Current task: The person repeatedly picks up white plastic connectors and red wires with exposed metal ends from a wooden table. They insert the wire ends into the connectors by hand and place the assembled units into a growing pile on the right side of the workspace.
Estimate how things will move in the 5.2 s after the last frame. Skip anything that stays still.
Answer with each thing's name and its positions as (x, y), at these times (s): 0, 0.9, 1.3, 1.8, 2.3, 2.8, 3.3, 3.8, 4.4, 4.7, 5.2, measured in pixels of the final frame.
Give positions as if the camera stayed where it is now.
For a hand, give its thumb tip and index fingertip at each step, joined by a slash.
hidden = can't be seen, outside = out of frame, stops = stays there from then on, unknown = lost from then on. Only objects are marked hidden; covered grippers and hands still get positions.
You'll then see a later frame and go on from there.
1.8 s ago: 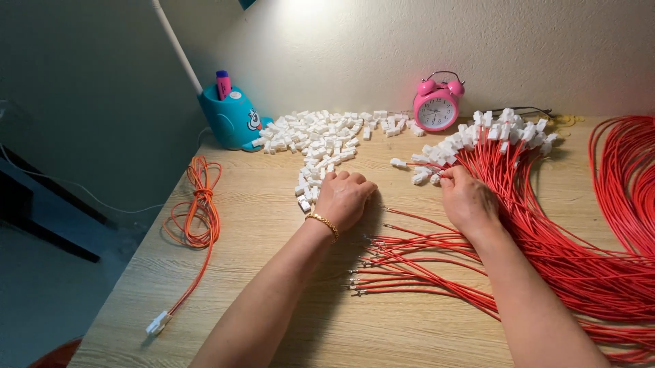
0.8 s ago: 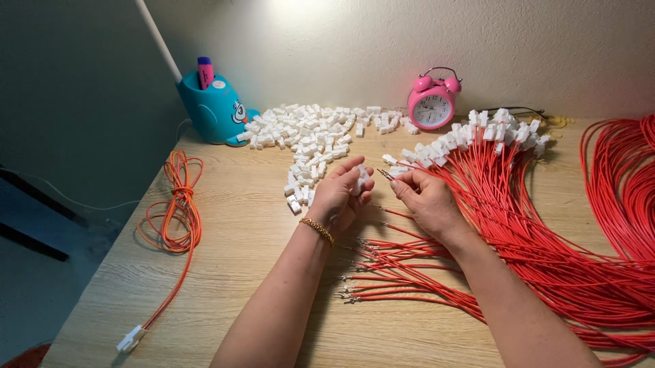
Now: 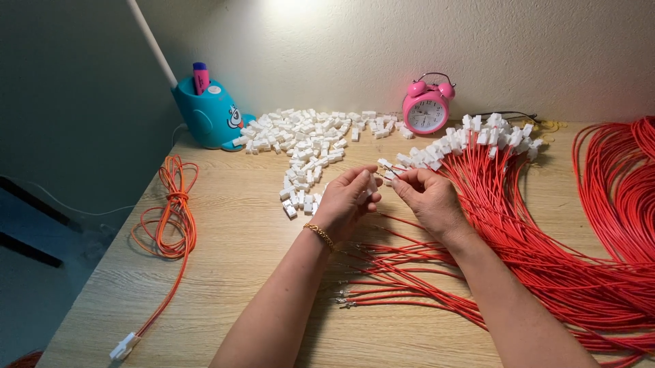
white plastic connector: (370, 183) (365, 179) (365, 172) (365, 169) (368, 171) (370, 173) (373, 174) (375, 177) (380, 182) (384, 183) (389, 180)
left hand: (369, 171)/(376, 167) (361, 164)/(363, 163) (357, 165)/(360, 159) (357, 167)/(361, 159) (362, 169)/(365, 160) (363, 171)/(366, 161) (366, 172)/(369, 163) (368, 174)/(371, 163) (374, 179)/(376, 168) (378, 180)/(378, 168) (365, 183)/(366, 166)
right hand: (393, 182)/(395, 180) (393, 180)/(394, 181) (392, 179)/(393, 180) (395, 183)/(398, 181) (398, 184)/(400, 181) (399, 184)/(399, 182) (396, 186)/(398, 183) (395, 189)/(398, 188) (394, 190)/(397, 189) (391, 192)/(394, 190) (409, 170)/(405, 166)

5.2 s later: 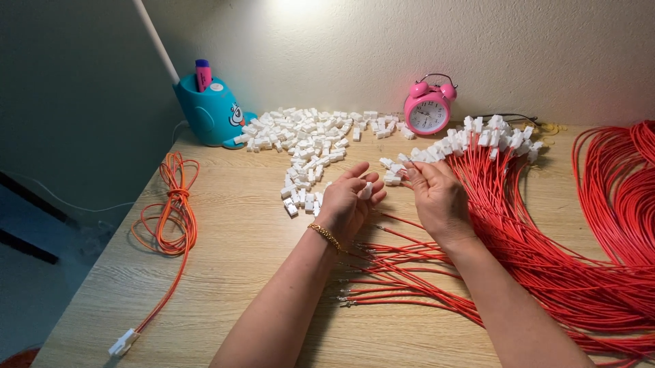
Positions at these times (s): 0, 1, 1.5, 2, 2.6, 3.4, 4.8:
white plastic connector: (365, 191) (389, 182) (383, 172) (373, 172) (372, 174) (377, 178) (391, 181)
red wire with metal tip: (405, 170) (399, 177) (405, 168) (391, 179) (395, 176) (395, 182) hidden
left hand: (367, 182)/(367, 166) (385, 190)/(381, 161) (378, 174)/(379, 167) (366, 170)/(365, 163) (363, 172)/(366, 166) (369, 175)/(370, 168) (333, 166)/(336, 153)
right hand: (411, 170)/(407, 166) (388, 182)/(387, 176) (401, 178)/(399, 175) (394, 182)/(397, 182) (404, 177)/(404, 177) (398, 183)/(401, 183) (392, 208)/(391, 201)

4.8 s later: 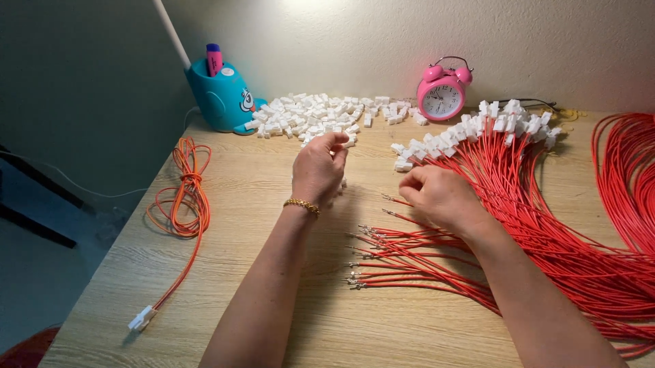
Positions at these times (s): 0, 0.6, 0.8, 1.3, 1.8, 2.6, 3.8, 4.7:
white plastic connector: hidden hidden hidden (379, 162) (370, 158) (376, 160) (387, 167) (392, 169)
red wire with metal tip: (402, 202) (398, 203) (399, 201) (410, 169) (404, 167) (401, 168) stops
left hand: (344, 151)/(347, 138) (350, 182)/(340, 172) (350, 183)/(337, 173) (383, 170)/(384, 151) (378, 160)/(374, 151) (371, 157)/(373, 148) (385, 170)/(386, 154) (387, 167)/(387, 155)
right hand: (403, 193)/(402, 186) (399, 204)/(405, 207) (402, 203)/(408, 207) (415, 172)/(415, 174) (411, 171)/(411, 169) (408, 172)/(409, 169) (408, 176)/(409, 172) (407, 177)/(409, 175)

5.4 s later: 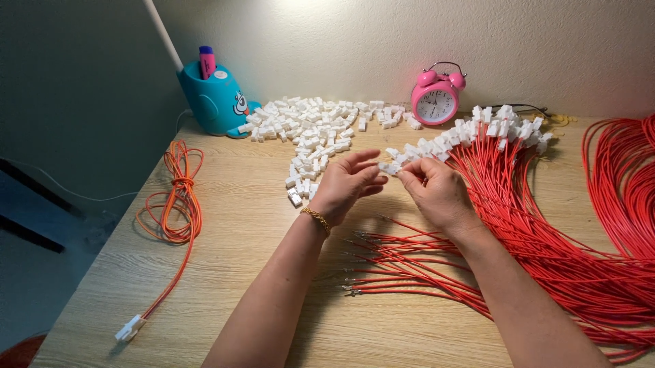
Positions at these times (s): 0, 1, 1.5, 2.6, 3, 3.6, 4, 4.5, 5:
red wire with metal tip: (402, 224) (391, 207) (404, 177) (395, 178) (398, 171) (395, 175) (394, 176) stops
left hand: (380, 168)/(379, 151) (337, 182)/(329, 177) (369, 170)/(368, 159) (379, 174)/(371, 158) (375, 166)/(376, 161) (367, 164)/(378, 165) stops
right hand: (402, 175)/(403, 171) (393, 212)/(403, 219) (411, 176)/(409, 174) (403, 178)/(403, 175) (405, 176)/(406, 173) (403, 180)/(404, 177) stops

